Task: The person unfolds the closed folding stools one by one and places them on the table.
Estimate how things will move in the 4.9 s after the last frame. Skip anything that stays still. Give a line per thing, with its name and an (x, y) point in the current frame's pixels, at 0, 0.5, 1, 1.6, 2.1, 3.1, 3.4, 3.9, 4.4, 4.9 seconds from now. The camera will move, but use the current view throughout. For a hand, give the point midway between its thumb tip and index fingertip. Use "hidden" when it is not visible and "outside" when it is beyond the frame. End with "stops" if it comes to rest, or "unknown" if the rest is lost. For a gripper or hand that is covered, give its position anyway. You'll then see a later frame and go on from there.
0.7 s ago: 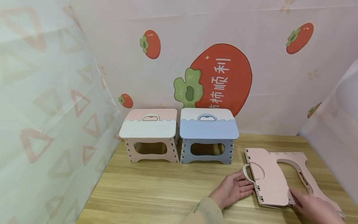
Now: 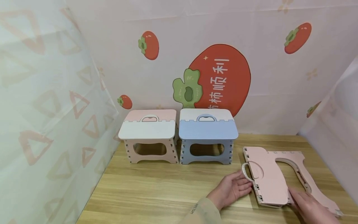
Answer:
pink and white folding stool: (281, 177) (282, 178) (281, 176) (280, 174) (279, 173) (278, 170) (276, 169) (275, 168) (274, 168) (272, 166)
left hand: (244, 174) (245, 173) (245, 171) (244, 168) (245, 165) (246, 161) (246, 160) (246, 157) (246, 154) (246, 151)
right hand: (286, 198) (287, 198) (285, 194) (285, 192) (288, 192) (285, 190) stops

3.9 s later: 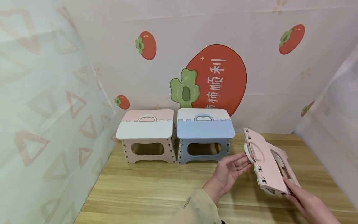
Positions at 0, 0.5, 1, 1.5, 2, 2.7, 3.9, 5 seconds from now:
pink and white folding stool: (271, 166) (269, 165) (268, 164) (266, 163) (266, 163) (264, 162) (263, 161) (261, 160)
left hand: (243, 155) (242, 153) (243, 150) (244, 147) (245, 145) (246, 141) (246, 137) (247, 134)
right hand: (280, 188) (280, 188) (280, 187) (279, 186) (278, 185) (274, 184) (270, 184) (266, 187)

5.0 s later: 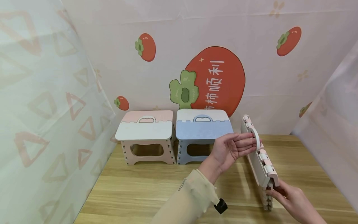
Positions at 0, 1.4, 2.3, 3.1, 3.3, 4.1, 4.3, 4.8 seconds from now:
left hand: (246, 134) (247, 131) (248, 129) (244, 139) (241, 148) (243, 181) (245, 186) (246, 188)
right hand: (265, 187) (260, 187) (253, 185) stops

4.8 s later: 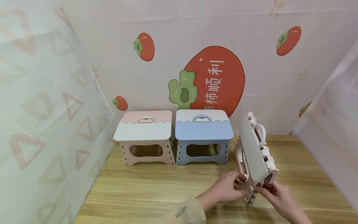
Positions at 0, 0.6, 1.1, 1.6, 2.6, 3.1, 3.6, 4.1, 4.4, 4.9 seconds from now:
right hand: (254, 186) (254, 186) (254, 186) (255, 186) (257, 187) (261, 187) (264, 188) (266, 188) (266, 188) (269, 188)

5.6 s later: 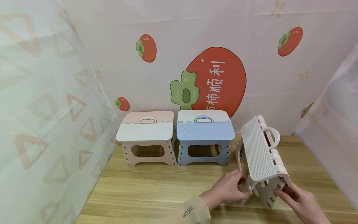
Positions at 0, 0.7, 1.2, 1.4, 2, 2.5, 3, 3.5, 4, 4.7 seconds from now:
right hand: (274, 189) (278, 190) (279, 190) (280, 190) (282, 189) (284, 188) (285, 189) (287, 188) stops

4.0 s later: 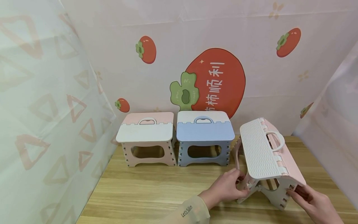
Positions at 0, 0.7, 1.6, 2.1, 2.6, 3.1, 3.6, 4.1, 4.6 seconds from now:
left hand: (246, 187) (246, 186) (245, 186) (246, 186) (237, 166) (248, 153) (261, 149) unknown
right hand: (288, 188) (289, 189) (290, 189) (290, 188) (304, 178) (300, 162) (290, 149) (284, 148) (283, 149)

